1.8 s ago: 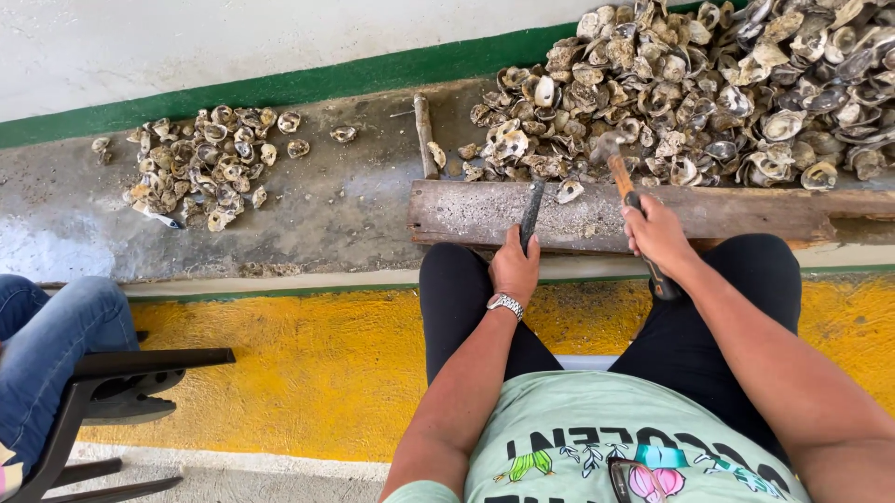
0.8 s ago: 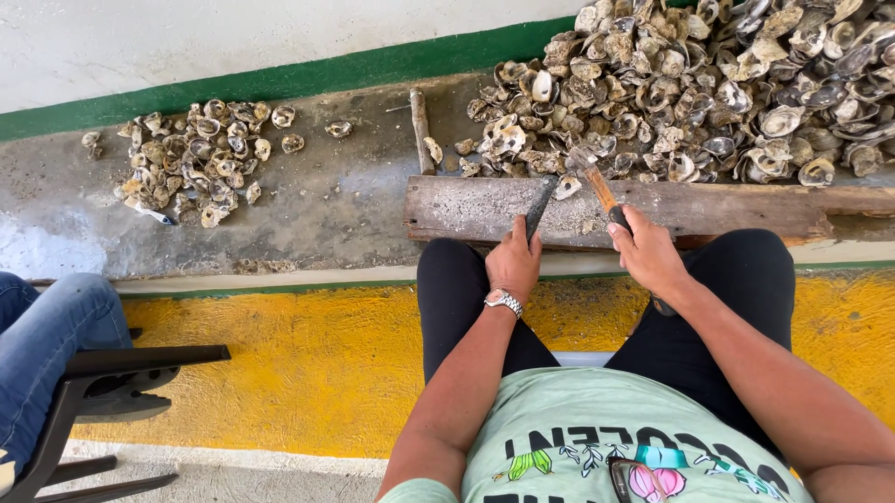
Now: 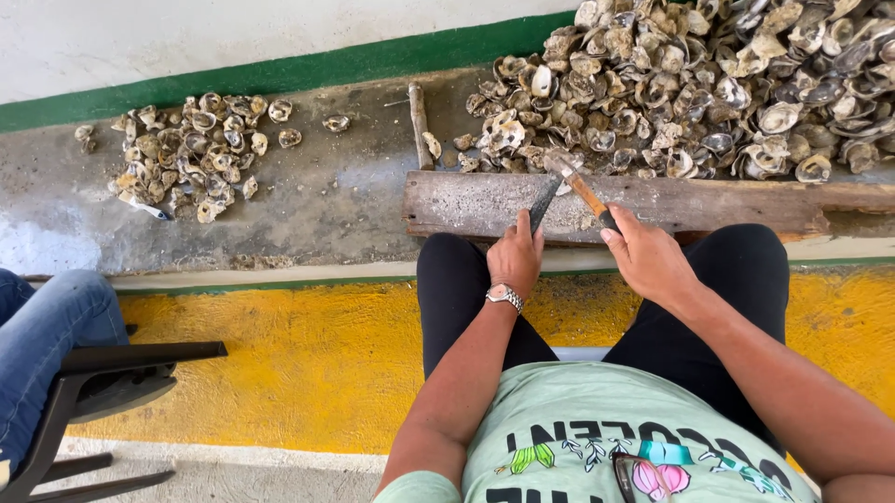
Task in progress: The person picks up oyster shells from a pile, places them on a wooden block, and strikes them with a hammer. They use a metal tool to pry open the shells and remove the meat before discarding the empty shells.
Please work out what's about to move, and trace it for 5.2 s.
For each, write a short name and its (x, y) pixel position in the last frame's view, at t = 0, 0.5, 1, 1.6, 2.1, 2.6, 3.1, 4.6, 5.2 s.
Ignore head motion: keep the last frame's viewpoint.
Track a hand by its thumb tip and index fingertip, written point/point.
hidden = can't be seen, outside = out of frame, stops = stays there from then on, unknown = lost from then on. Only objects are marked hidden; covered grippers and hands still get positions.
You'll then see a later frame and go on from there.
claw hammer with orange and black handle: (606, 217) (606, 224) (603, 222) (602, 225) (607, 226) (617, 215) (644, 179) (659, 196) (659, 196)
dark flat metal tool: (540, 207) (540, 209) (540, 209) (540, 211) (541, 211) (545, 209) (546, 213) (568, 216) (527, 198)
white oyster shell: (565, 186) (565, 186) (565, 186) (565, 186) (565, 186) (565, 186) (572, 190) (612, 187) (616, 180)
left hand: (541, 228)/(522, 211) (541, 230)/(522, 215) (541, 229)/(523, 212) (542, 232)/(524, 213) (541, 233)/(522, 211) (542, 233)/(524, 214) (545, 235)/(529, 214) (562, 235)/(553, 210) (531, 219)/(515, 200)
right hand: (604, 232)/(613, 207) (606, 240)/(614, 215) (605, 235)/(612, 209) (603, 237)/(611, 212) (606, 235)/(613, 210) (612, 232)/(614, 213) (638, 187)/(646, 169) (607, 183)/(607, 174) (624, 175)/(617, 165)

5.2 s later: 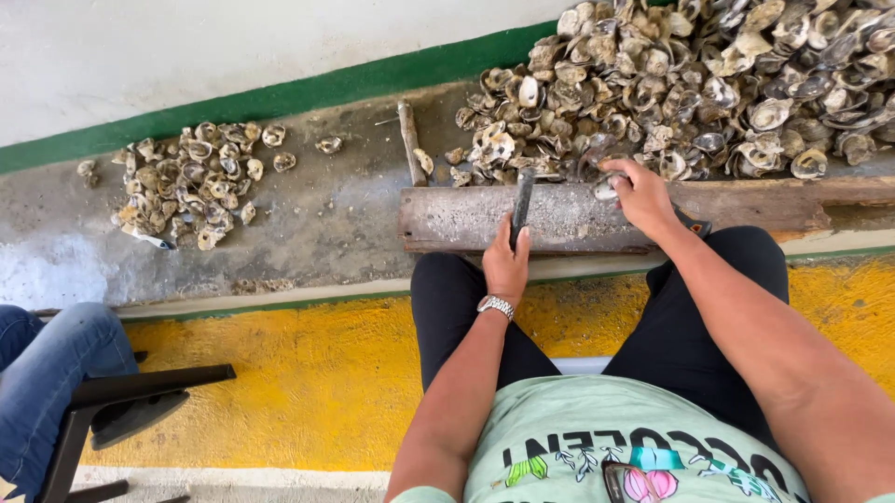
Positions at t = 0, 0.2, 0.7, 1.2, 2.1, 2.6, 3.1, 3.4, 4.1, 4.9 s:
claw hammer with orange and black handle: (654, 200) (654, 200) (654, 200) (654, 200) (654, 200) (654, 200) (654, 200) (654, 200) (643, 199) (621, 233)
dark flat metal tool: (520, 210) (515, 214) (516, 217) (521, 217) (518, 217) (518, 220) (517, 218) (513, 216) (508, 219) (527, 227)
white oyster shell: (608, 187) (605, 199) (376, 95) (192, 129) stops
small gray oyster shell: hidden hidden hidden hidden (713, 153) (713, 153) (712, 148) (661, 145) (560, 205) (560, 205)
left hand: (525, 230)/(509, 212) (520, 232)/(507, 223) (524, 234)/(518, 233) (527, 232)/(522, 230) (523, 233)/(520, 232) (524, 236)/(518, 232) (524, 234)/(518, 231) (520, 232)/(514, 230) (515, 234)/(505, 229) (532, 247)/(515, 234)
right hand: (615, 182)/(608, 172) (606, 188)/(604, 185) (434, 112)/(429, 90) (594, 178)/(586, 175) (692, 178)/(701, 155) (707, 180)/(719, 158) (701, 161)/(714, 154) (673, 144)/(670, 134) (622, 189)/(626, 170) (619, 249)/(623, 256)

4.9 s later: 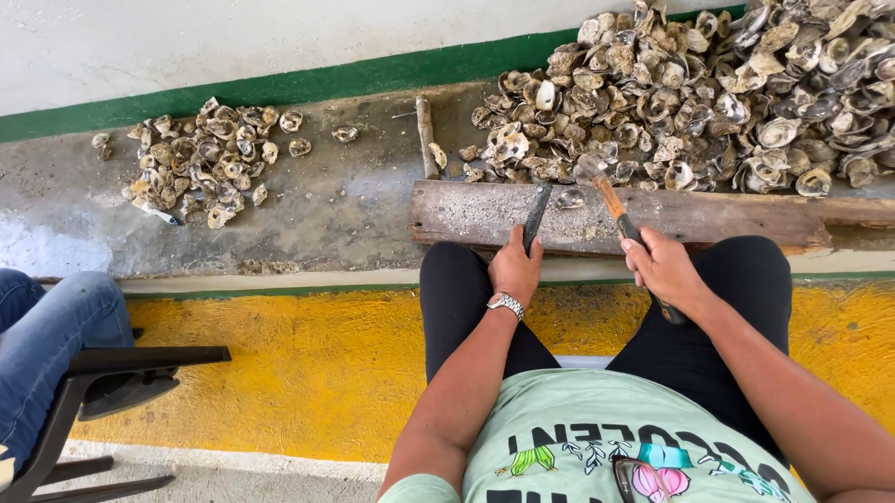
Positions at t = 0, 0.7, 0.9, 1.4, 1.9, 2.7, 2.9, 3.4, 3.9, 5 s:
claw hammer with orange and black handle: (628, 228) (604, 236) (605, 229) (601, 236) (606, 234) (612, 239) (613, 239) (611, 242) (606, 244) (654, 197)
dark flat metal tool: (534, 221) (542, 220) (542, 220) (543, 223) (546, 220) (548, 219) (548, 218) (547, 221) (546, 220) (556, 219)
small gray oyster shell: (569, 200) (569, 200) (569, 200) (569, 200) (569, 200) (569, 200) (569, 200) (569, 200) (569, 200) (591, 194)
right hand: (623, 245)/(627, 252) (601, 251)/(608, 242) (604, 248)/(613, 229) (604, 256)/(613, 237) (607, 253)/(617, 228) (614, 260)/(623, 235) (616, 259)/(624, 237) (614, 261)/(622, 241) (608, 262)/(614, 241) (638, 198)/(658, 187)

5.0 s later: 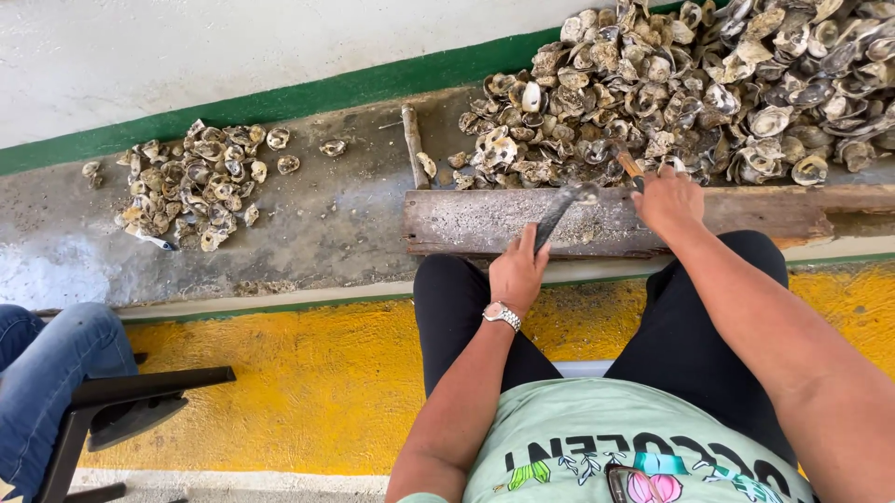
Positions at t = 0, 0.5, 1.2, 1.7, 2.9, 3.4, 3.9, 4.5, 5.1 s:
dark flat metal tool: (551, 221) (561, 224) (517, 224) (522, 223) (523, 224) (525, 224) (523, 222) stops
small gray oyster shell: (585, 194) (606, 195) (608, 207) (472, 152) hidden hidden hidden hidden hidden
round beige oyster shell: hidden hidden hidden hidden hidden hidden (614, 124) (628, 119) (568, 213)
left hand: (547, 244)/(533, 224) (558, 246)/(545, 222) (525, 238)/(520, 236) (529, 236)/(531, 247) (530, 240)/(531, 246) (532, 241)/(528, 241) (528, 240)/(523, 240) (525, 232)/(520, 231) (524, 236)/(514, 231)
right hand: (633, 194)/(652, 182) (608, 199)/(614, 187) (613, 206)/(612, 205) (487, 144)/(484, 137) (687, 152)/(681, 146) (625, 146)/(629, 130) (617, 141)/(623, 133) (643, 124)/(650, 118) (583, 213)/(585, 205)

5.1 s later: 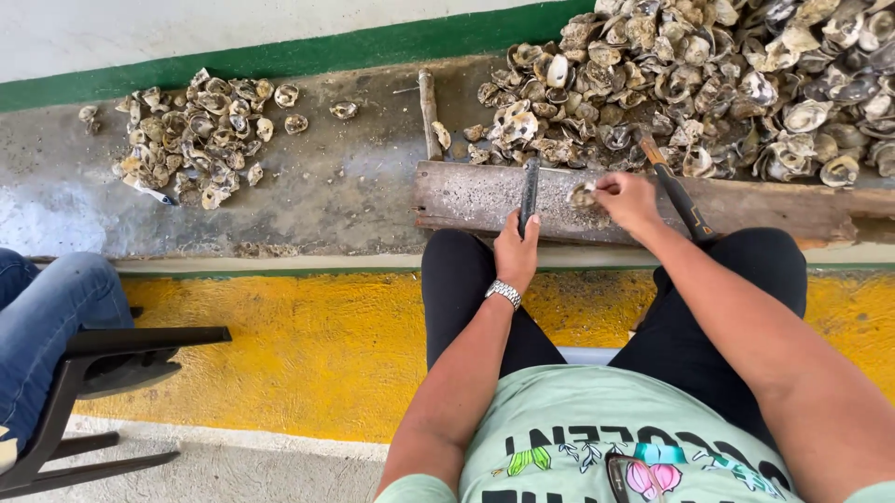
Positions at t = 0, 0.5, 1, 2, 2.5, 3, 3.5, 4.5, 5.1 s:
claw hammer with orange and black handle: (673, 189) (671, 186) (665, 184) (655, 238) (641, 248) (641, 248) (641, 252) stops
dark flat metal tool: (529, 197) (553, 210) (556, 215) (565, 213) (573, 210) stops
left hand: (535, 215)/(525, 210) (553, 231)/(536, 215) (555, 236)/(539, 220) (560, 236)/(544, 220) (565, 237)/(549, 217) stops
right hand: (595, 196)/(598, 188) (655, 222)/(681, 178) (663, 204)/(682, 177) (649, 273)/(653, 244) (642, 292)/(651, 261) (642, 290)/(652, 257) (641, 294)/(651, 261) (640, 297)/(650, 264) (638, 298)/(646, 268)

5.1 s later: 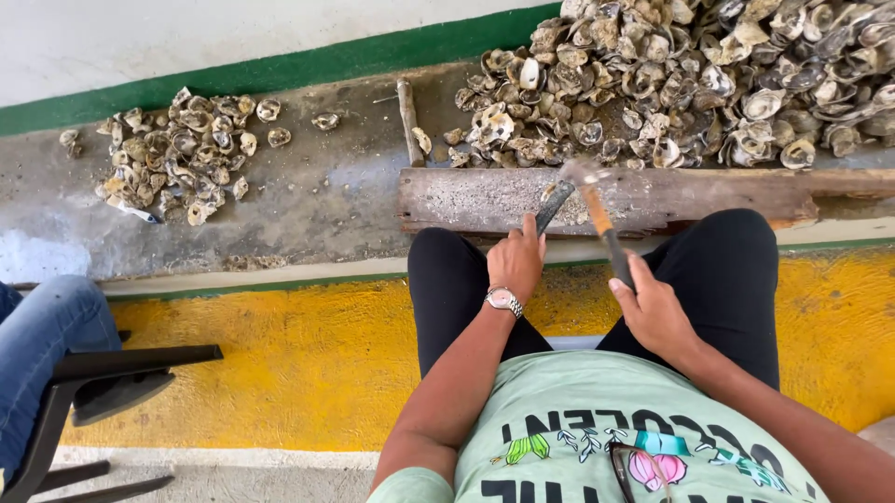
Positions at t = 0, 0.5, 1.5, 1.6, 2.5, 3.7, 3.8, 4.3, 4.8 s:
claw hammer with orange and black handle: (613, 243) (614, 243) (650, 164) (646, 165) (642, 176) stops
dark flat metal tool: (550, 208) (547, 211) (539, 213) (540, 213) (569, 216) (517, 205) stops
round beige oyster shell: (554, 194) (554, 194) (558, 191) (556, 193) (590, 192) (615, 189) (620, 196) (219, 73) hidden
left hand: (544, 236)/(526, 217) (541, 236)/(524, 216) (537, 234)/(524, 216) (536, 236)/(524, 216) (554, 240)/(547, 213) (522, 222)/(513, 215) (521, 222)/(513, 222) stops
right hand: (613, 283)/(620, 255) (612, 283)/(620, 253) (651, 181)/(659, 161) (645, 180)/(657, 165) (599, 183)/(597, 184) (614, 192)/(614, 179) (621, 186)/(623, 178) (438, 131)/(436, 116) (641, 205)/(664, 171)

